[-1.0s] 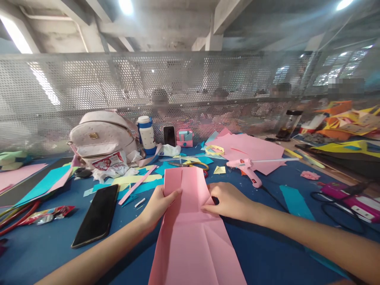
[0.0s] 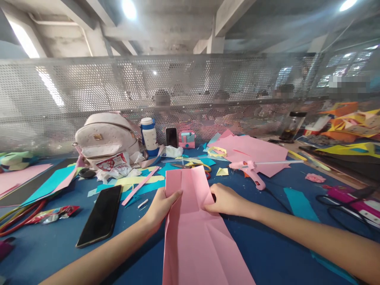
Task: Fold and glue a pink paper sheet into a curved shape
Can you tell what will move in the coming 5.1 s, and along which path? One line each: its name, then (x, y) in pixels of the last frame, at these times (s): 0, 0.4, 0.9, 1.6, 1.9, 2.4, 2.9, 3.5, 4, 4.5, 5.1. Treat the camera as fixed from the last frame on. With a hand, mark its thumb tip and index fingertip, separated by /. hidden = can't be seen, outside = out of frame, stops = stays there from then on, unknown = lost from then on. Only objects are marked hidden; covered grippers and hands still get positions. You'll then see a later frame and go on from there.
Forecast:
creased pink paper sheet: (195, 231) (193, 226) (195, 231) (197, 232) (195, 231) (195, 227) (195, 228) (197, 232) (199, 229) (197, 221) (195, 214)
left hand: (187, 189)/(187, 189) (182, 185)/(182, 186) (187, 189)/(187, 190) (190, 190)/(189, 191) (185, 187)/(184, 189) (186, 187)/(184, 187) (183, 187)/(183, 187) (186, 194)/(184, 201) (184, 188)/(183, 196) (177, 183)/(179, 181) (172, 179)/(174, 177)
right hand: (206, 207)/(217, 204) (207, 195)/(213, 199) (200, 198)/(205, 202) (195, 198)/(197, 202) (194, 196)/(196, 200) (196, 195)/(199, 195) (194, 197)/(198, 196) (205, 198)/(208, 204) (202, 199)/(206, 200) (197, 195)/(199, 192) (195, 191)/(204, 190)

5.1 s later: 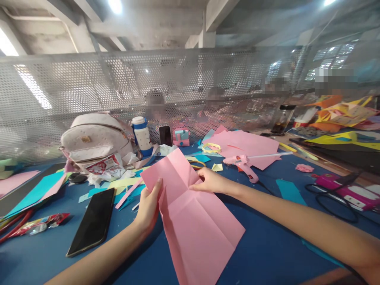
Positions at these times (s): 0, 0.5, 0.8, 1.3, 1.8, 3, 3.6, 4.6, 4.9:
creased pink paper sheet: (190, 212) (192, 209) (194, 208) (194, 210) (194, 209) (226, 240) (220, 235) (212, 233) (194, 208)
left hand: (165, 179)/(168, 176) (174, 185)/(183, 181) (174, 185)/(183, 181) (173, 182)/(179, 186) (171, 182)/(180, 183) (187, 217)/(192, 221) (181, 232)/(200, 226) (171, 189)/(180, 177) (149, 156)/(157, 158)
right hand: (190, 189)/(199, 187) (191, 183)/(189, 182) (191, 183)/(191, 182) (193, 187)/(197, 185) (192, 185)/(195, 185) (203, 216)/(202, 208) (198, 207)/(202, 204) (194, 199)/(203, 193) (194, 179)/(195, 181)

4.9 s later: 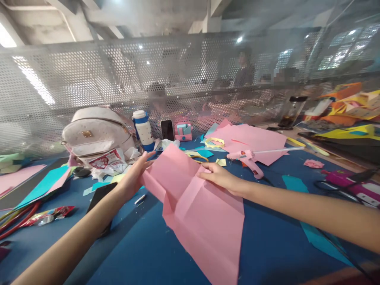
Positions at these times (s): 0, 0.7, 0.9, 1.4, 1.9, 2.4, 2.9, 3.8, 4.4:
creased pink paper sheet: (196, 204) (195, 207) (195, 212) (194, 216) (195, 218) (194, 219) (194, 219) (192, 223) (192, 225)
left hand: (150, 151)/(159, 153) (177, 178)/(182, 175) (177, 180)/(183, 177) (179, 183)/(184, 181) (180, 186)/(185, 181) (181, 185)/(186, 183) (181, 185)/(185, 183) (183, 187)/(188, 188) (182, 188)/(188, 190)
right hand: (197, 174)/(198, 176) (201, 182)/(204, 183) (202, 191)/(202, 188) (201, 195)/(201, 190) (201, 196)/(200, 192) (201, 196)/(201, 192) (202, 200)/(197, 189) (205, 200)/(209, 192) (204, 196)/(212, 192)

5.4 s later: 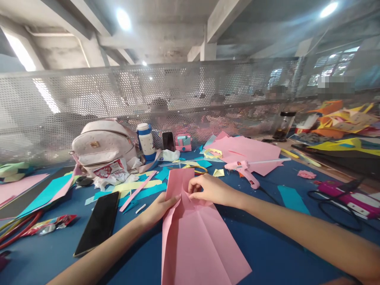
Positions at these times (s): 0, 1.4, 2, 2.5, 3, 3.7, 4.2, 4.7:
creased pink paper sheet: (193, 231) (189, 227) (181, 224) (181, 237) (177, 236) (177, 229) (175, 232) (174, 232)
left hand: (182, 195)/(187, 196) (179, 195)/(175, 194) (171, 187)/(169, 186) (177, 194)/(172, 205) (175, 192)/(174, 199) (173, 190)/(170, 191) stops
right hand: (192, 197)/(192, 195) (190, 193)/(192, 193) (182, 209)/(184, 199) unknown

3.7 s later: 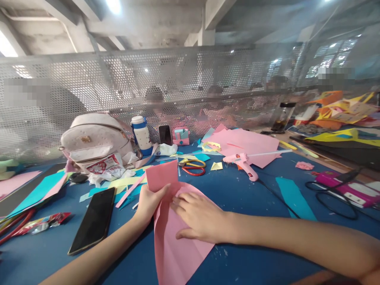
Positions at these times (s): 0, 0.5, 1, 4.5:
creased pink paper sheet: (175, 224) (173, 227) (172, 227) (194, 237)
left hand: (171, 184)/(167, 186) (173, 185)/(169, 184) (172, 184)/(169, 184) (183, 210)/(184, 200)
right hand: (173, 240)/(171, 208) (189, 200)/(186, 198) (185, 197)/(188, 200) (198, 217)/(191, 213)

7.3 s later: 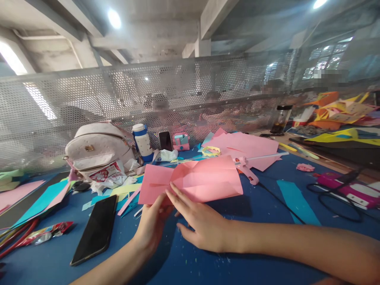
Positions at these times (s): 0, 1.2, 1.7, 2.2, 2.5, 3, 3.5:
creased pink paper sheet: (190, 180) (197, 199) (197, 199) (198, 198) (197, 193) (195, 192) (197, 196)
left hand: (170, 191)/(168, 191) (187, 240)/(202, 234) (198, 240)/(206, 231) (196, 239)/(206, 223) (195, 241)/(205, 229) (194, 243)/(201, 225) (193, 236)/(190, 230)
right hand: (181, 225)/(168, 191) (216, 214)/(205, 217) (221, 228)/(206, 225) (213, 230)/(195, 218) (200, 223)/(193, 219) (196, 213)/(193, 215) (204, 225)/(202, 227)

